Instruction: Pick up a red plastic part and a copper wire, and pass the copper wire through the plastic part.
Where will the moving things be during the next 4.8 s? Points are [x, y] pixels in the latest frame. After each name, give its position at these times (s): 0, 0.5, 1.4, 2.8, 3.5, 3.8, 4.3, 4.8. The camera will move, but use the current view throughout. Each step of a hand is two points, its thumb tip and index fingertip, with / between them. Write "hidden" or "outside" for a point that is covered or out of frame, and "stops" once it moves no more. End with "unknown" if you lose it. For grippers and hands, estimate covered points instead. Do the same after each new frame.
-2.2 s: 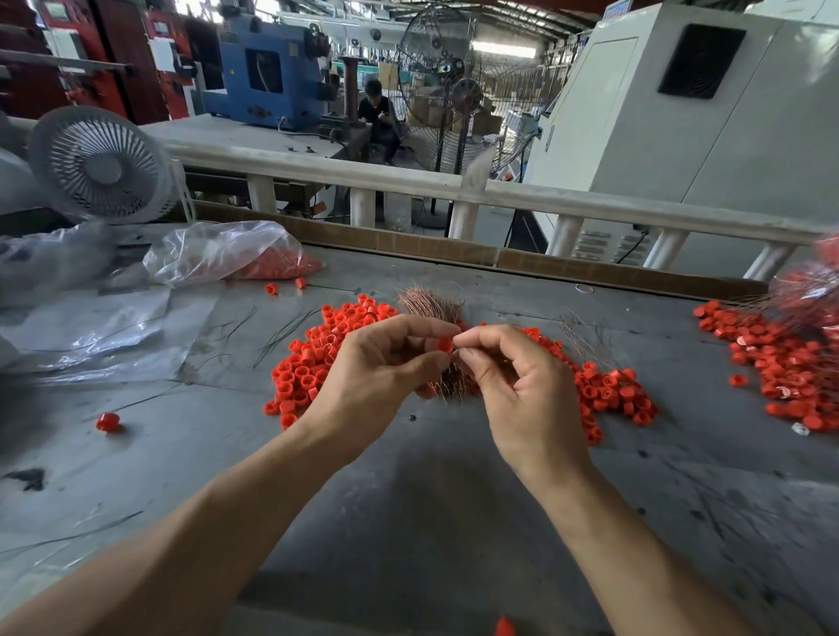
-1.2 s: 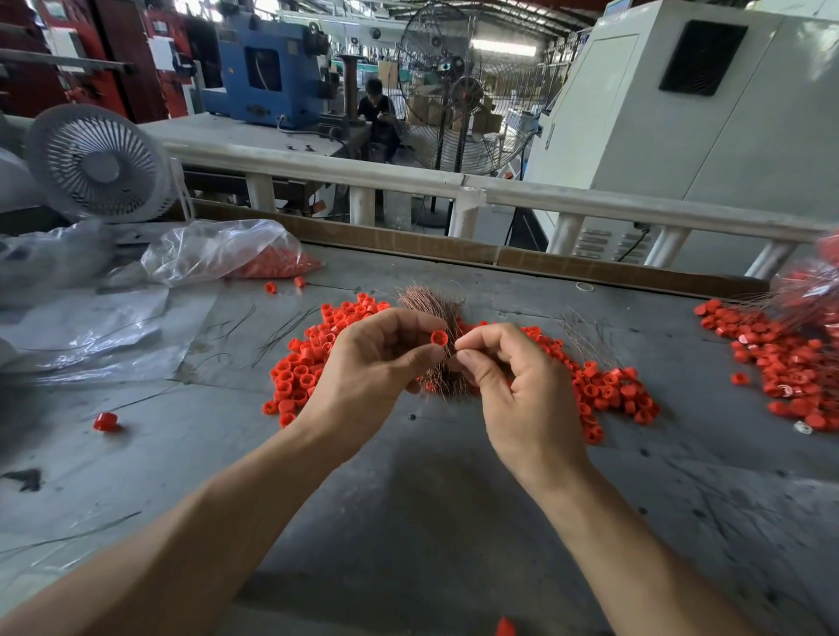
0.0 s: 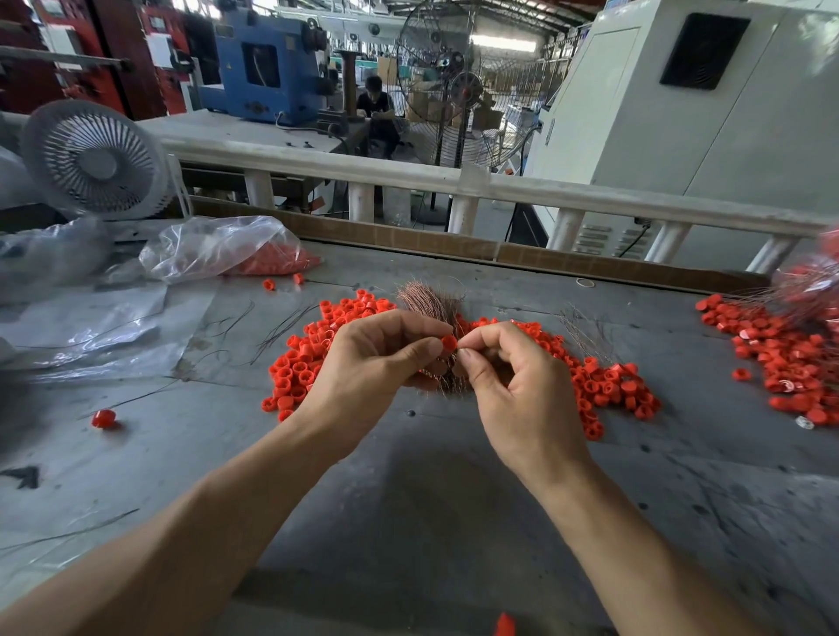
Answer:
right hand: [461, 352]/[459, 351] [463, 352]/[461, 353] [460, 349]/[459, 350] [494, 343]/[481, 326] [512, 388]/[512, 383] [501, 381]/[508, 383] [468, 352]/[475, 340] [470, 346]/[465, 327]

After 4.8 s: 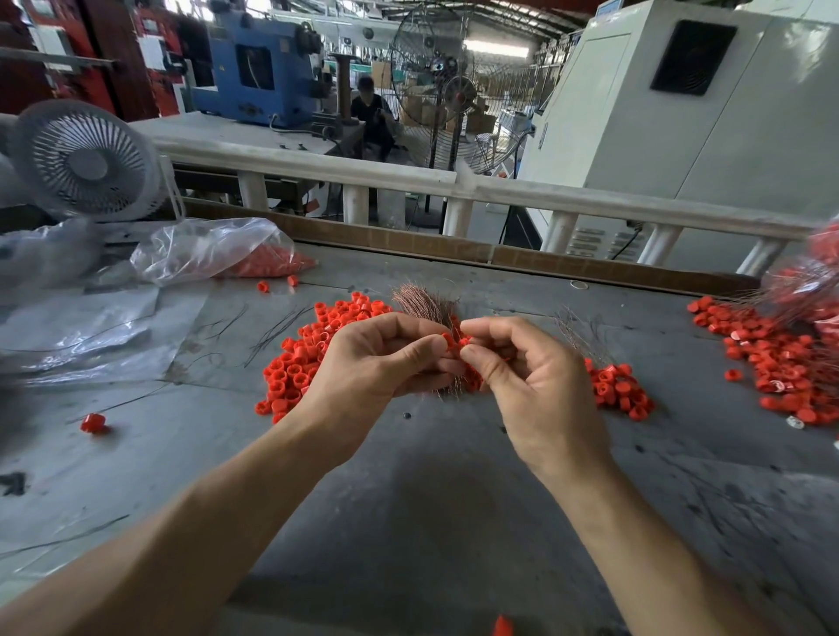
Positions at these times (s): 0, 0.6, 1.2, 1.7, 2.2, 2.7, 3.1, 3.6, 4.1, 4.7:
right hand: [466, 348]/[461, 329] [462, 344]/[461, 344] [461, 348]/[461, 342] [460, 352]/[462, 349] [458, 352]/[457, 350] [446, 354]/[455, 344] [449, 350]/[458, 341] [443, 359]/[451, 347] [444, 349]/[453, 343] [447, 349]/[452, 342]

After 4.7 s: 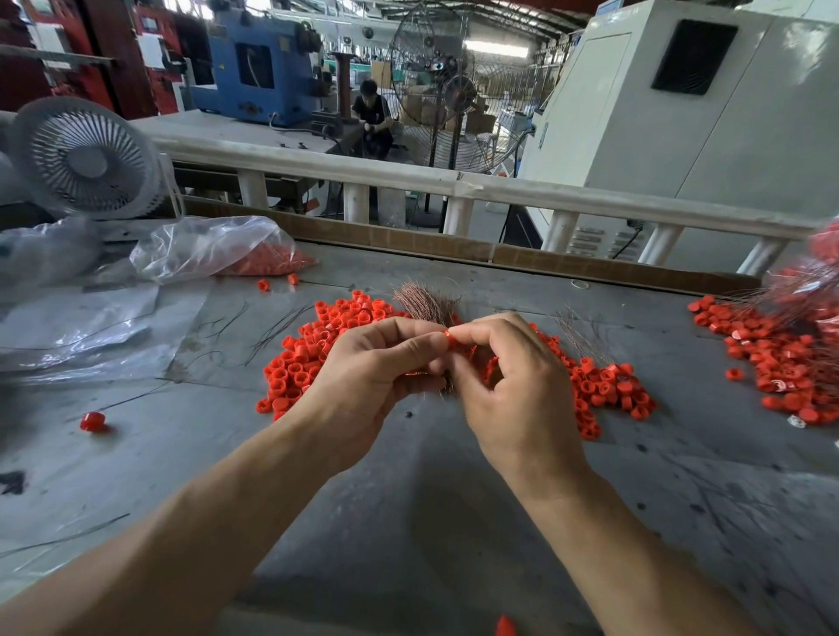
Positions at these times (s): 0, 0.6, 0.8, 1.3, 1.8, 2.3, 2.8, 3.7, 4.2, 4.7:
red plastic cap: [450, 340] [450, 341] [452, 341] [443, 339] [451, 342] [439, 361] [450, 370] hidden hidden hidden
thin copper wire: hidden [441, 371] [441, 371] [438, 374] [437, 359] [422, 366] [437, 367] hidden hidden hidden
small red plastic insert: [451, 338] [452, 340] [453, 340] [445, 337] [453, 342] [440, 361] [451, 370] hidden hidden hidden
left hand: [441, 343]/[447, 340] [435, 343]/[446, 344] [436, 344]/[448, 347] [431, 341]/[437, 340] [431, 318]/[452, 351] [392, 290]/[423, 325] [370, 290]/[391, 339] [376, 316]/[374, 351] [383, 332]/[378, 357] [405, 349]/[401, 367]
right hand: [449, 347]/[454, 340] [452, 347]/[461, 347] [456, 344]/[464, 349] [447, 346]/[448, 338] [449, 344]/[452, 332] [433, 368]/[432, 348] [446, 379]/[439, 366] [606, 357]/[610, 372] [500, 358]/[504, 365] [426, 387]/[437, 375]

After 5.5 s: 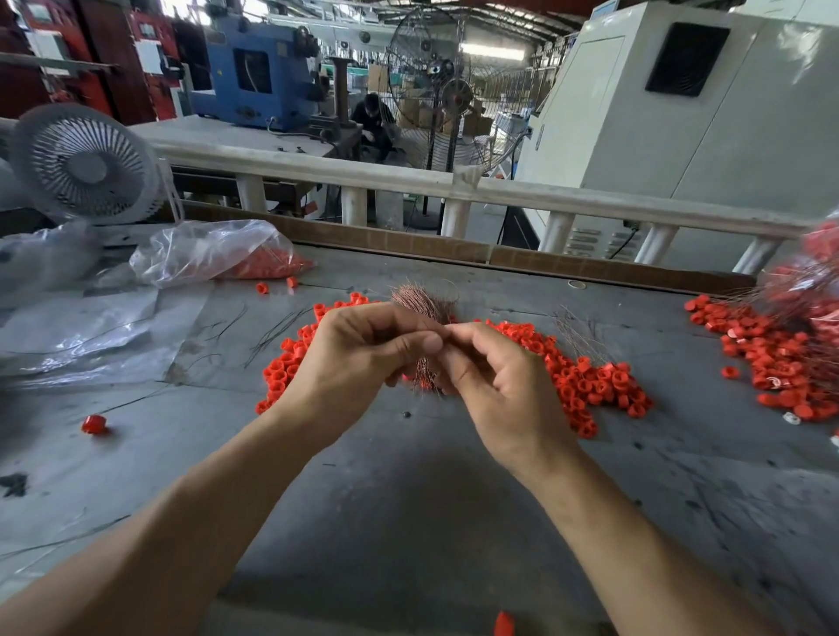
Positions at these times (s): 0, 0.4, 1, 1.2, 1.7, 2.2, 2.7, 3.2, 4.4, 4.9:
thin copper wire: [443, 346] [500, 360] [496, 408] [493, 412] [489, 415] [463, 365] [454, 359] stops
red plastic cap: hidden hidden hidden hidden hidden hidden [433, 358] [438, 354] [442, 343] [442, 345]
left hand: [435, 343]/[440, 341] [379, 333]/[385, 334] [391, 361]/[384, 359] [382, 365]/[382, 358] [388, 348]/[380, 355] [419, 365]/[432, 349] [427, 375]/[440, 337] [434, 374]/[439, 334] [434, 355]/[451, 336] [428, 350]/[447, 336]
right hand: [438, 348]/[426, 340] [510, 319]/[497, 315] [503, 330]/[488, 330] [492, 335]/[478, 340] [477, 343]/[464, 348] [472, 348]/[459, 354] [462, 353]/[451, 356] [458, 353]/[446, 354] [458, 348]/[454, 349] [457, 351]/[450, 355]

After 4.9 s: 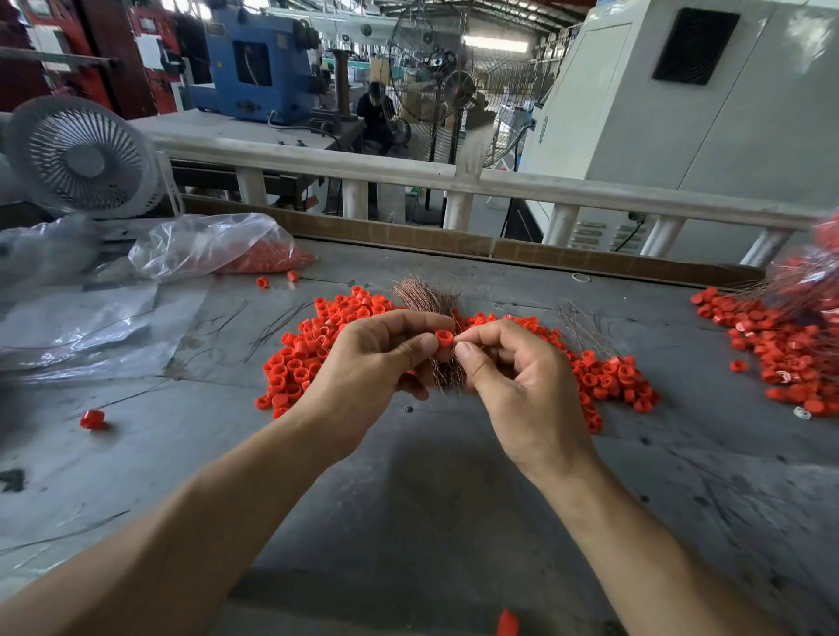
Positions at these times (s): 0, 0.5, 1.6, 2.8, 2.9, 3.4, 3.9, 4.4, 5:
left hand: [430, 344]/[450, 329] [430, 346]/[449, 330] [432, 347]/[448, 333] [428, 341]/[439, 328] [433, 341]/[442, 328] [430, 331]/[436, 318] [431, 335]/[438, 321] [430, 340]/[436, 326] [432, 348]/[443, 336]
right hand: [460, 344]/[453, 348] [457, 349]/[453, 353] [454, 353]/[451, 355] [467, 352]/[450, 339] [464, 358]/[446, 342] [496, 356]/[479, 344] [516, 376]/[526, 381] [524, 362]/[524, 370] [494, 327]/[484, 326]

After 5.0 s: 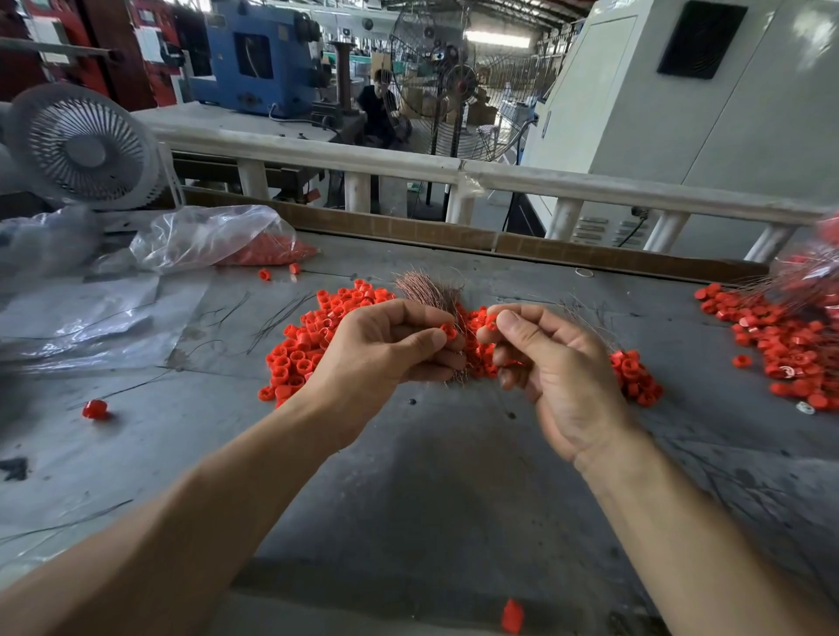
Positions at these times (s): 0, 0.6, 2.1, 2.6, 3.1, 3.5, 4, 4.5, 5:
small red plastic insert: [492, 320] [478, 324] [455, 336] [456, 342] [458, 339] stops
left hand: [436, 340]/[447, 328] [439, 343]/[451, 332] [444, 350]/[456, 340] [443, 356]/[458, 346] [446, 351]/[459, 340] [442, 348]/[457, 337] [444, 345]/[454, 338] [446, 346]/[452, 332] [450, 347]/[453, 329]
right hand: [498, 319]/[488, 318] [482, 331]/[478, 323] [458, 339]/[458, 343] [462, 343]/[462, 351] [466, 337]/[464, 345] [463, 336]/[463, 342] stops

